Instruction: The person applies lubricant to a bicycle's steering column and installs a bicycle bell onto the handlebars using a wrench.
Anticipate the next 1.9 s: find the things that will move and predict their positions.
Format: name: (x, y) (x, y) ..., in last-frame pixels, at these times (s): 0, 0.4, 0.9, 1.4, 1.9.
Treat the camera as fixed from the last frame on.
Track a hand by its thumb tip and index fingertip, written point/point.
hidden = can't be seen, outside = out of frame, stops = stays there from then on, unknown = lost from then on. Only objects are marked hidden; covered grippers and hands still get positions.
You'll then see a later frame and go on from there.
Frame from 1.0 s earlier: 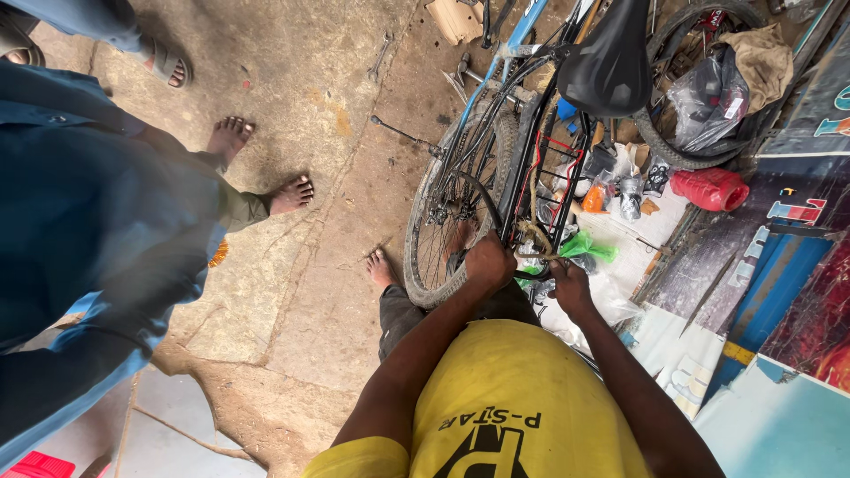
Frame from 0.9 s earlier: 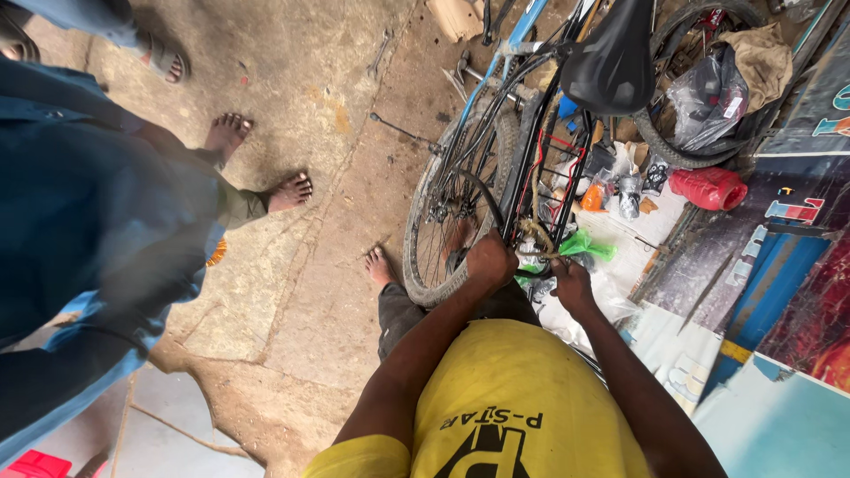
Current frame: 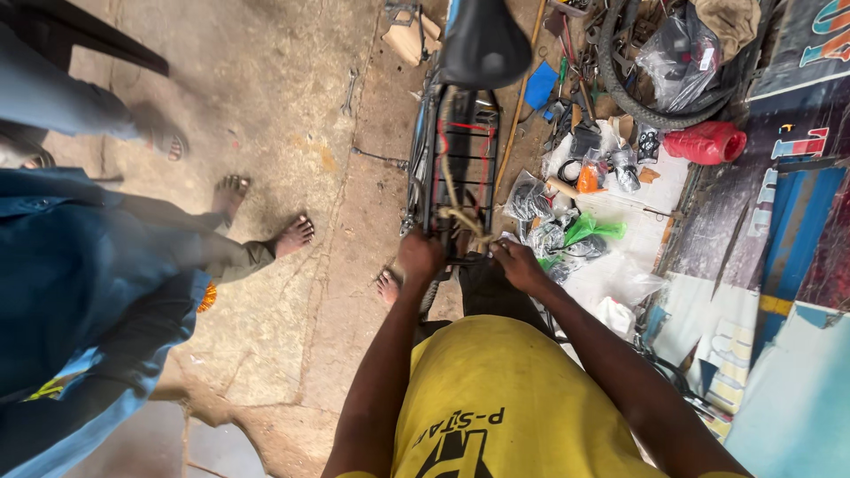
blue and white bicycle with black saddle and rear rack: (465, 104) (420, 102) (418, 113) (418, 105) (421, 93)
left hand: (437, 231)/(429, 235) (380, 234)/(380, 231) (367, 241)/(365, 242) (367, 240)/(363, 242) (365, 245)/(356, 233)
right hand: (493, 246)/(494, 254) (511, 272)/(515, 278) (523, 288)/(526, 289) (523, 289)/(521, 288) (492, 276)/(498, 274)

